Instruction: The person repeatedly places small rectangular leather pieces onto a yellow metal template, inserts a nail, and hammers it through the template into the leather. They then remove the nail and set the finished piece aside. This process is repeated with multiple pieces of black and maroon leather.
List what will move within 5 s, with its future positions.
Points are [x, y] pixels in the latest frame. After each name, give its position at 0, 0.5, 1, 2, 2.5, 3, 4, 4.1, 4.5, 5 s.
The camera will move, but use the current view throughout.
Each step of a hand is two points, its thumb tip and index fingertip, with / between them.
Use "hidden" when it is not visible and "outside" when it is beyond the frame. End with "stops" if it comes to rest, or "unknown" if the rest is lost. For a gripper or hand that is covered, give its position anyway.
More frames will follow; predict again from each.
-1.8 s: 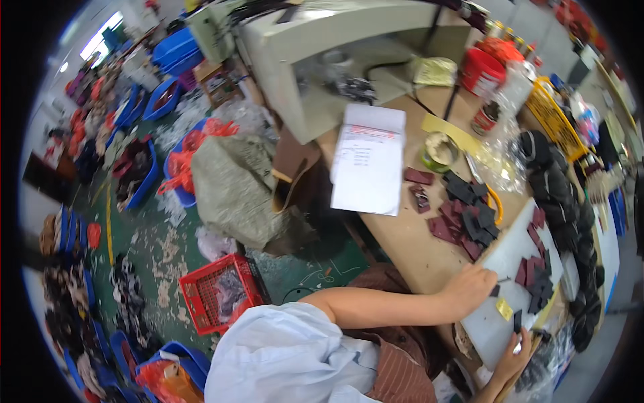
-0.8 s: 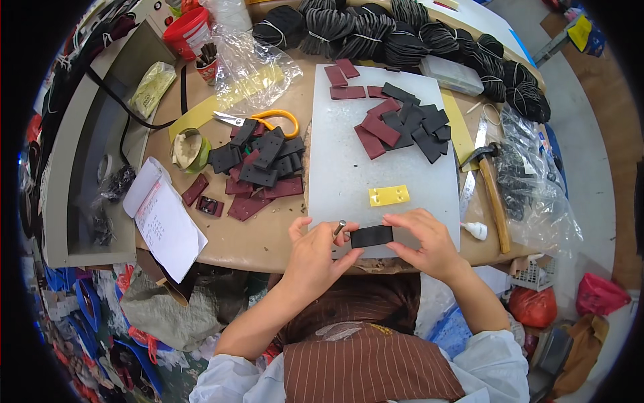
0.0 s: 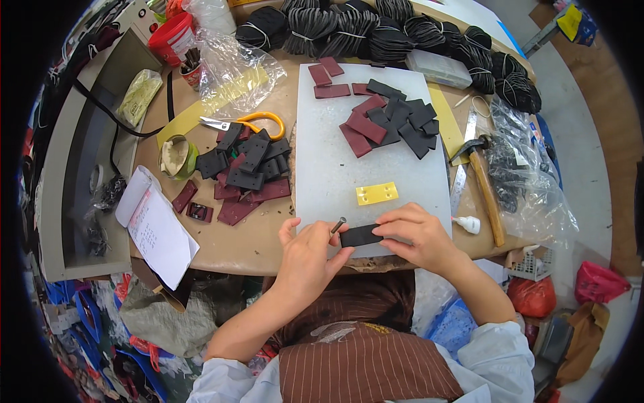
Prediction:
yellow template with holes: [376, 193] [373, 192] [362, 232] stops
metal nail punch: [337, 226] [339, 220] [337, 223] [336, 236] [364, 210] [387, 213] [361, 198] [348, 203] [352, 222] [347, 218]
wooden-handled hammer: [483, 182] [483, 182] [483, 182] [483, 182] [483, 182] [582, 154] [425, 232] [423, 233] [433, 220] [573, 137]
left hand: [347, 250]/[339, 230] [351, 247]/[340, 228] [352, 251]/[334, 233] [342, 245]/[338, 228] [367, 220]/[364, 219] [382, 226]/[375, 224] [372, 215]/[360, 211] [360, 218]/[355, 217] [351, 227]/[348, 224] [355, 228]/[344, 229]
right hand: [387, 245]/[378, 228] [376, 196]/[374, 187] [361, 228]/[369, 225] [386, 244]/[380, 237] [414, 217]/[409, 200] [586, 160]/[560, 163] [429, 247]/[447, 242] [429, 248]/[446, 242] [446, 236]/[463, 225] [579, 149]/[550, 158]

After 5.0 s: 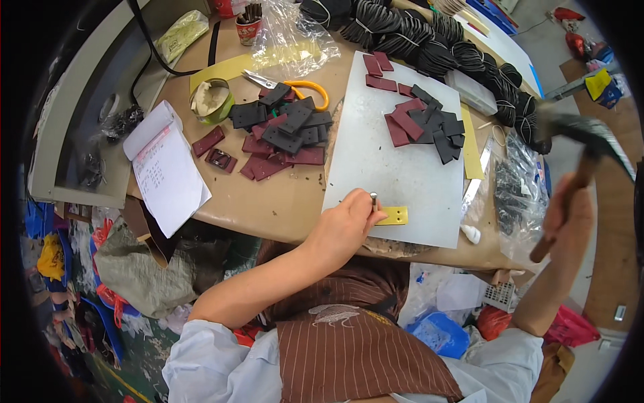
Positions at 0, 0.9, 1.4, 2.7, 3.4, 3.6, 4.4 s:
yellow template with holes: [389, 216] [386, 214] hidden [399, 189] stops
metal nail punch: [373, 200] [377, 208] [285, 118] [407, 108] [339, 205] [342, 200] [349, 194]
wooden-handled hammer: [582, 173] [491, 198] stops
black leather piece: hidden [386, 219] [294, 143] hidden hidden hidden hidden
black leather piece: hidden hidden hidden [430, 189] [376, 219] stops
maroon leather piece: [396, 131] [396, 131] [396, 131] [333, 117] [341, 116] stops
left hand: [378, 212]/[368, 209] [371, 227]/[372, 206] [303, 144]/[286, 135] [391, 133]/[385, 124] [352, 237]/[334, 219] [353, 233]/[336, 216] [351, 228]/[338, 212]
right hand: [584, 184]/[560, 187] [395, 224]/[395, 205] [364, 199]/[370, 200] [437, 209]/[443, 194] [393, 234]/[398, 203] [389, 233]/[392, 204] [406, 206]/[415, 190]

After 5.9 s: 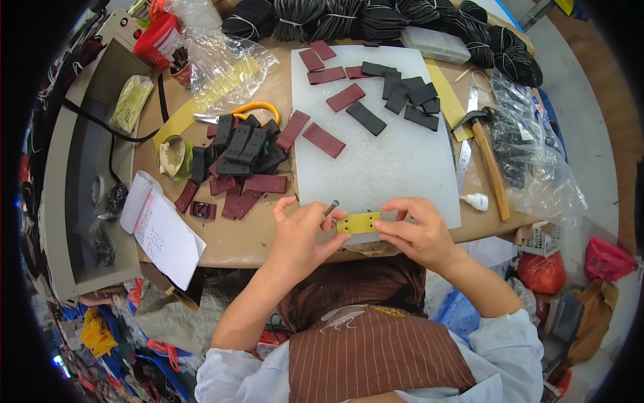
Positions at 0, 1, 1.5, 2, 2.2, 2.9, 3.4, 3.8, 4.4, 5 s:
metal nail punch: [330, 210] [359, 194] [385, 199] [379, 204] [376, 202] [368, 197] [358, 187] [344, 205] [345, 203] hidden
wooden-handled hammer: [486, 154] [480, 139] [590, 146] hidden [453, 217] [624, 181] [426, 221] [428, 210] hidden [433, 221]
left hand: [344, 237]/[328, 224] [365, 207]/[359, 207] [382, 215]/[373, 209] [383, 220]/[366, 218] [379, 221]/[364, 217] [378, 212]/[364, 209] [373, 203]/[356, 203] [351, 214]/[344, 212] [356, 215]/[343, 215] [352, 228]/[339, 224]
right hand: [385, 235]/[382, 226] [472, 136]/[480, 127] [594, 148]/[558, 151] unknown

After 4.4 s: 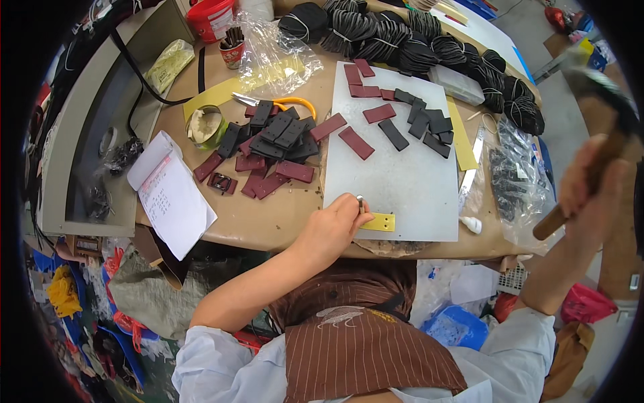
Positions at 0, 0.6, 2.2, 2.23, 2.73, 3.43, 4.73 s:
metal nail punch: [360, 204] hidden [391, 117] [392, 113] [348, 218] [368, 212] hidden
wooden-handled hammer: [602, 156] [440, 223] [483, 187] stops
black leather piece: [393, 134] [393, 134] [388, 137] [387, 135] [382, 228] stops
black leather piece: [437, 145] [437, 145] [424, 147] [424, 148] [386, 219] [381, 225] [380, 226]
left hand: [368, 215]/[357, 213] [362, 227]/[351, 222] [367, 129]/[372, 120] [368, 130]/[372, 120] [360, 242]/[354, 215] [362, 238]/[363, 216] [349, 243]/[354, 241]
right hand: [619, 155]/[587, 152] [453, 221]/[455, 214] [438, 163]/[440, 150] [437, 163]/[439, 150] [408, 229]/[408, 202] [398, 241]/[400, 205] [402, 239]/[398, 229]

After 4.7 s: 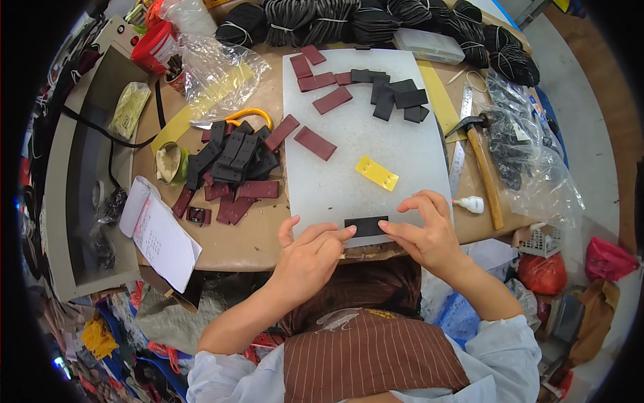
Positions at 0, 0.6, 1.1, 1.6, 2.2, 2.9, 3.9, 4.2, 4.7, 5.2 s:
yellow template with holes: [376, 172] [367, 177] [368, 227] [366, 227] [371, 225] [377, 229] [357, 250] stops
metal nail punch: hidden [343, 252] [326, 224] [348, 210] [341, 223] [367, 197] [382, 206] [394, 206] [371, 187] [362, 206]
wooden-handled hammer: [481, 161] [481, 161] [481, 161] [481, 161] [481, 161] [481, 161] [487, 196] hidden [428, 228] [548, 168]
left hand: [336, 249]/[338, 248] [336, 247]/[333, 251] [325, 244]/[319, 239] [357, 237]/[333, 229] [351, 239]/[342, 223] [371, 211]/[376, 207] [387, 215]/[373, 213] [393, 224]/[378, 219] [380, 210]/[364, 209] [364, 219]/[353, 217]
right hand: [393, 236]/[386, 227] [371, 176]/[374, 165] [370, 221]/[376, 217] [369, 221]/[375, 219] [384, 242]/[382, 230] [391, 238]/[377, 229] [511, 206]/[505, 201] [637, 172]/[614, 169] [443, 247]/[460, 239] [519, 207]/[518, 207]

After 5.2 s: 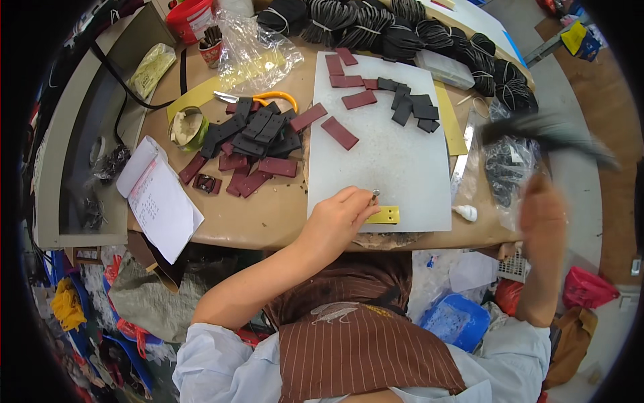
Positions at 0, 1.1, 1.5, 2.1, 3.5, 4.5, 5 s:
yellow template with holes: [380, 215] [380, 215] [384, 183] [391, 168] stops
metal nail punch: [374, 196] [349, 167] [315, 182] [399, 95] [347, 211] hidden hidden
wooden-handled hammer: [539, 171] [482, 163] stops
black leather piece: [426, 112] [426, 112] [426, 112] [427, 124] [367, 214] stops
left hand: [375, 208]/[365, 206] [365, 195]/[354, 185] [318, 193]/[308, 163] [388, 120]/[380, 112] [350, 228]/[346, 210] [327, 237]/[332, 234] [334, 237]/[335, 238]
right hand: [514, 205]/[512, 208] [479, 166]/[484, 151] [385, 204]/[381, 182] [439, 142]/[441, 127] [386, 226]/[381, 201] [389, 224]/[385, 216] [389, 224]/[386, 207]

